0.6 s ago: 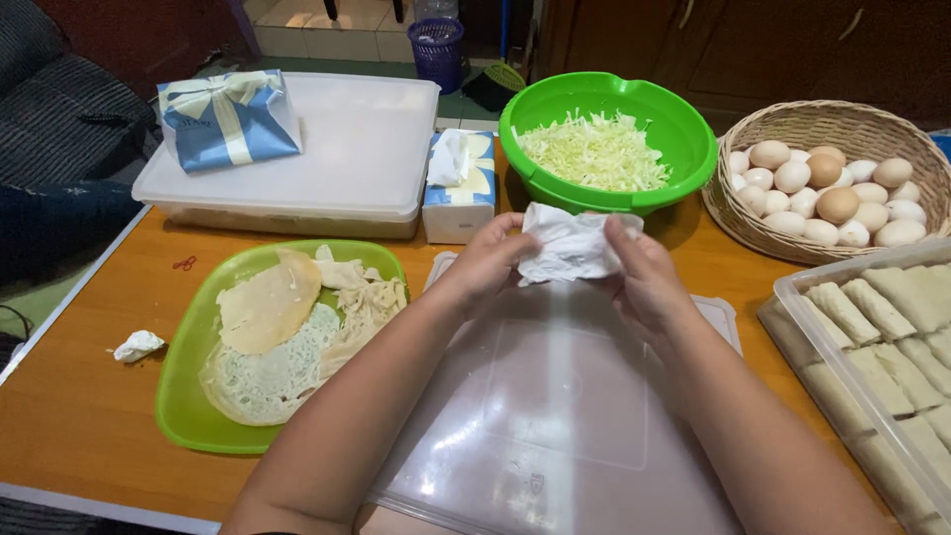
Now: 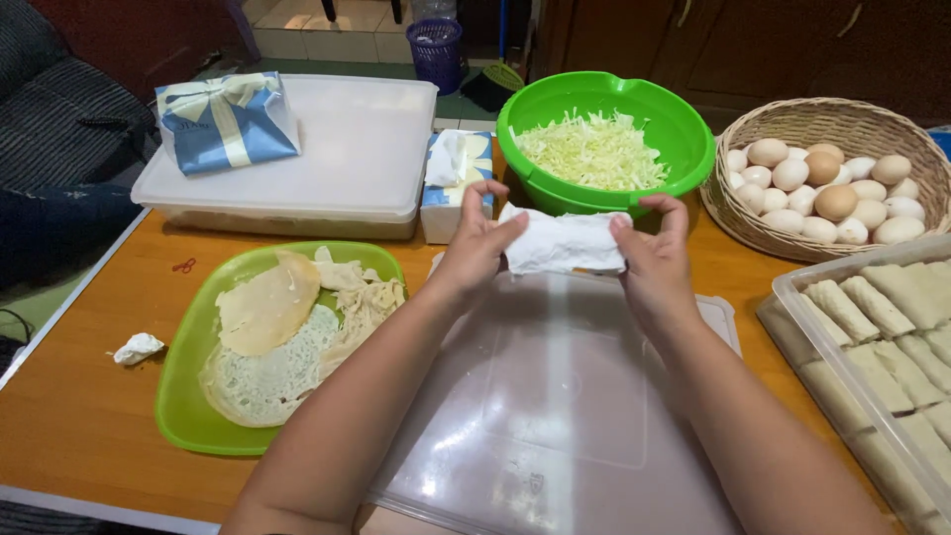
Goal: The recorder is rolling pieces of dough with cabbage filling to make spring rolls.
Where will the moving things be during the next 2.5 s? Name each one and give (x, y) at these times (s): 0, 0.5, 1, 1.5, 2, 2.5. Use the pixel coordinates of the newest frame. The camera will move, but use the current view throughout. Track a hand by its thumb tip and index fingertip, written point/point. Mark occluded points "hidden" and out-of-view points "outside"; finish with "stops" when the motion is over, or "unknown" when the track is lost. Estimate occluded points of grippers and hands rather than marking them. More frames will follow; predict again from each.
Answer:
white paper tissue: (563, 242) (552, 242) (563, 257) (561, 252) (541, 239) (543, 251)
left hand: (526, 217)/(510, 193) (535, 259)/(530, 225) (554, 265)/(547, 273) (553, 259)/(564, 260) (561, 253)/(564, 268) (554, 267)/(563, 266)
right hand: (616, 223)/(629, 200) (573, 261)/(578, 236) (574, 261)/(576, 237) (577, 265)/(559, 237) (562, 273)/(551, 232) (561, 268)/(557, 240)

